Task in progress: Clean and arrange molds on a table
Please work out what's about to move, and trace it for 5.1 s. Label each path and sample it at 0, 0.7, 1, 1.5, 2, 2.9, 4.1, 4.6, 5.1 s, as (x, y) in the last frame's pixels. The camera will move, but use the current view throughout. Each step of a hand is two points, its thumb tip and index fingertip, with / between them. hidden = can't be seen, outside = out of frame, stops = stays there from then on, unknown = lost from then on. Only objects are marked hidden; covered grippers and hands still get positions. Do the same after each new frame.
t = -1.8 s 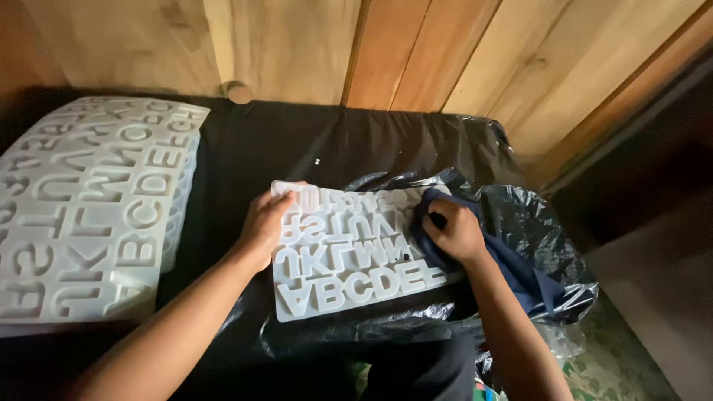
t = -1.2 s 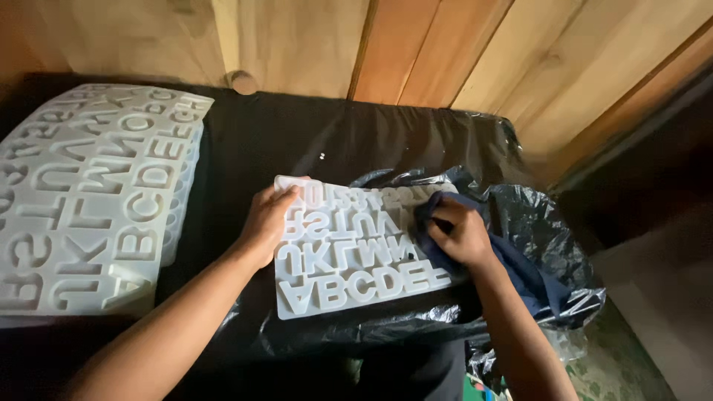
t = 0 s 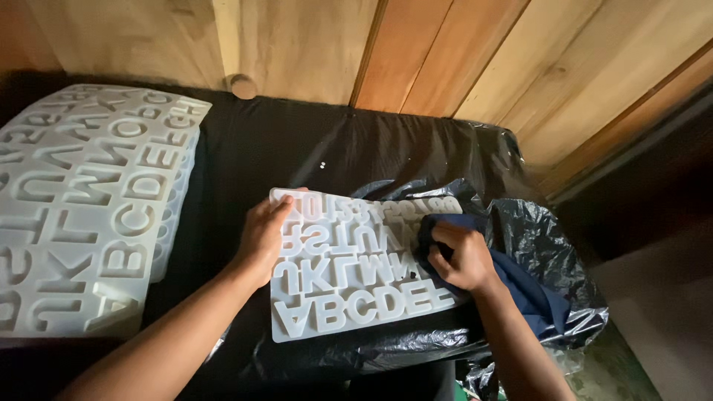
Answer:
navy blue cloth: (501, 273) (497, 269) (500, 270) (490, 265) (485, 260) (471, 269) (473, 277) (460, 275) (458, 280)
left hand: (298, 196)/(310, 191) (300, 198)/(312, 195) (301, 198)/(311, 195) (299, 199)/(310, 197) (298, 201)/(309, 192) (304, 197)/(313, 206) (293, 201)/(306, 191) stops
right hand: (432, 246)/(444, 254) (418, 245)/(424, 246) (421, 252)/(435, 257) (407, 249)/(407, 233) (401, 245)/(401, 246) (381, 252)/(387, 241) (386, 247)/(395, 243) (368, 250)/(377, 244) (363, 254)/(383, 251)

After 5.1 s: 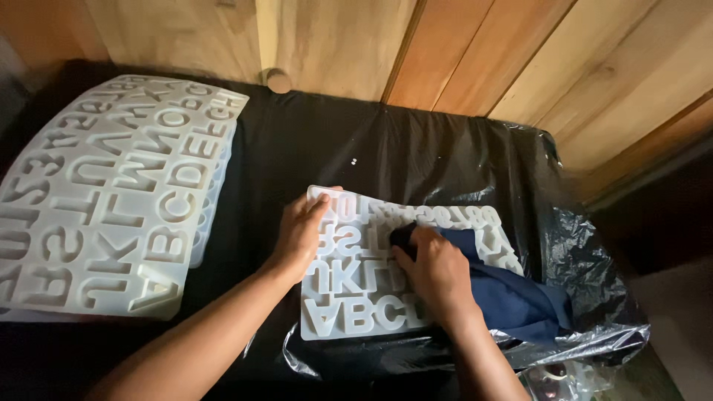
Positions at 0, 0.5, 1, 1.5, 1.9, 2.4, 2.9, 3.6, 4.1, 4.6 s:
navy blue cloth: (492, 286) (491, 288) (489, 261) (481, 281) (477, 283) (481, 282) (480, 272) (464, 282) (465, 283) (459, 260)
right hand: (394, 254)/(414, 252) (399, 245)/(411, 244) (513, 225)/(491, 227) (385, 255)/(400, 246) (385, 267)/(399, 254) (390, 270)/(406, 259) (433, 215)/(438, 251) (365, 254)/(387, 258) (373, 246)/(383, 251) (379, 224)/(388, 234)

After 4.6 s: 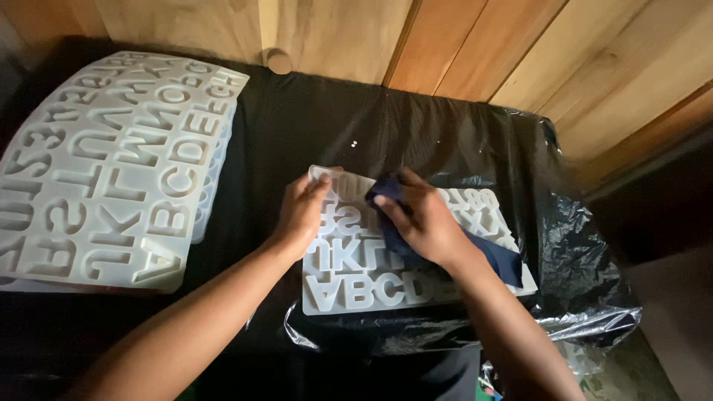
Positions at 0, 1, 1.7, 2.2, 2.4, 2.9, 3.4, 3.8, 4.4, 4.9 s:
navy blue cloth: (457, 237) (454, 242) (448, 238) (439, 234) (434, 236) (432, 233) (434, 235) stops
left hand: (325, 179)/(333, 181) (325, 176)/(342, 170) (325, 175)/(342, 169) (329, 167)/(347, 161) (328, 169)/(347, 161) (335, 169)/(354, 161) (336, 166)/(357, 161) (335, 170)/(357, 168) stops
right hand: (379, 202)/(388, 212) (365, 228)/(380, 229) (364, 237)/(366, 228) (356, 232)/(361, 233) (352, 235)/(356, 241) (349, 238)/(342, 228) (348, 237)/(342, 228) (351, 223)/(352, 225) (343, 217)/(351, 213) (349, 215)/(359, 211)

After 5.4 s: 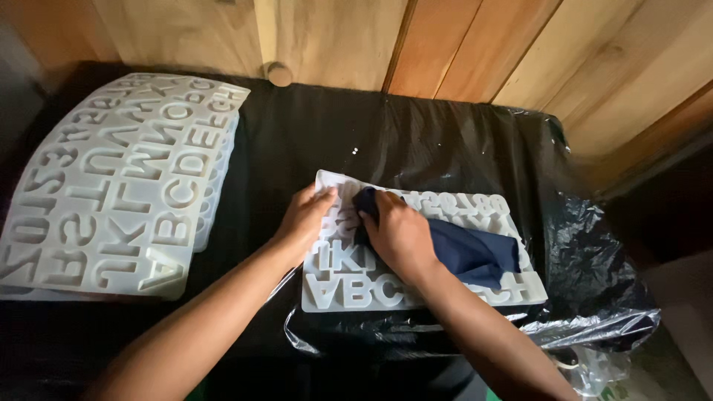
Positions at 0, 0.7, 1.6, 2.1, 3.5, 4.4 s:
navy blue cloth: (448, 242) (424, 243) (434, 244) (443, 239) (430, 239) (452, 240)
left hand: (332, 192)/(336, 194) (325, 184)/(329, 194) (329, 183)/(332, 191) (321, 181)/(324, 188) (329, 181)/(331, 191) (326, 177)/(331, 186)
right hand: (365, 219)/(379, 211) (340, 257)/(338, 247) (353, 253)/(356, 255) (370, 245)/(375, 248) (347, 271)/(336, 260) (376, 246)/(390, 250)

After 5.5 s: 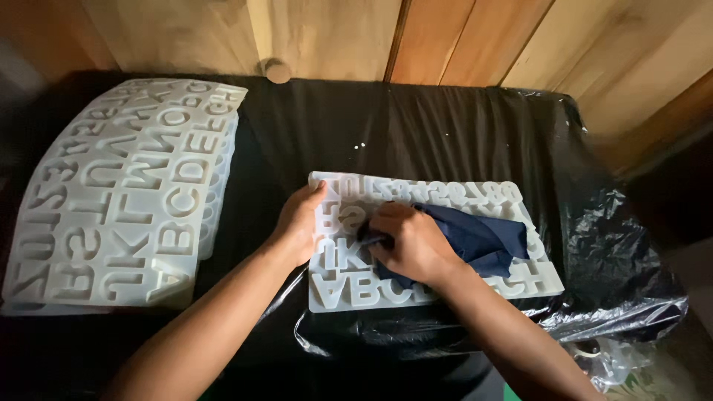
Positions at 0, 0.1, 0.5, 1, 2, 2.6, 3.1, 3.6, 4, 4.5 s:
navy blue cloth: (457, 239) (456, 239) (450, 239) (449, 240) (517, 214) (495, 304) (493, 291) (495, 299) (497, 302) (488, 284)
right hand: (376, 243)/(372, 238) (370, 245)/(372, 244) (366, 272)/(368, 267) (371, 261)/(368, 264) (554, 179)/(562, 167) (391, 283)/(404, 276) (392, 288)/(400, 284) (395, 278)/(418, 281) (404, 265)/(427, 281) (461, 236)/(459, 248)

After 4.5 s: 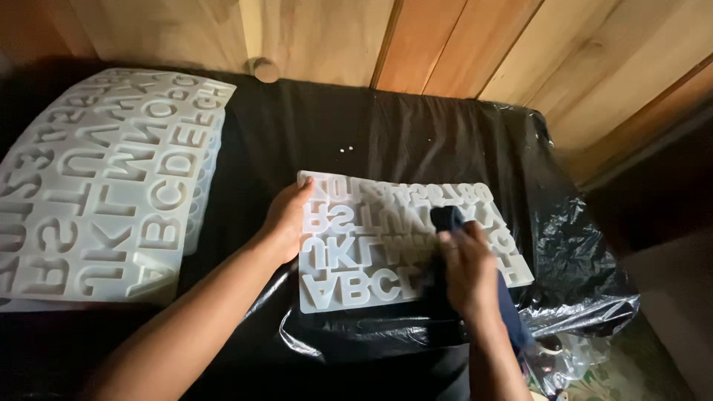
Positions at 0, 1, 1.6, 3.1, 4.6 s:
navy blue cloth: (468, 281) (478, 302) (496, 290) (512, 282) (512, 284)
right hand: (444, 235)/(441, 247) (399, 278)/(414, 289) (435, 248)/(443, 264) (429, 239)/(436, 239) (451, 242)/(457, 239)

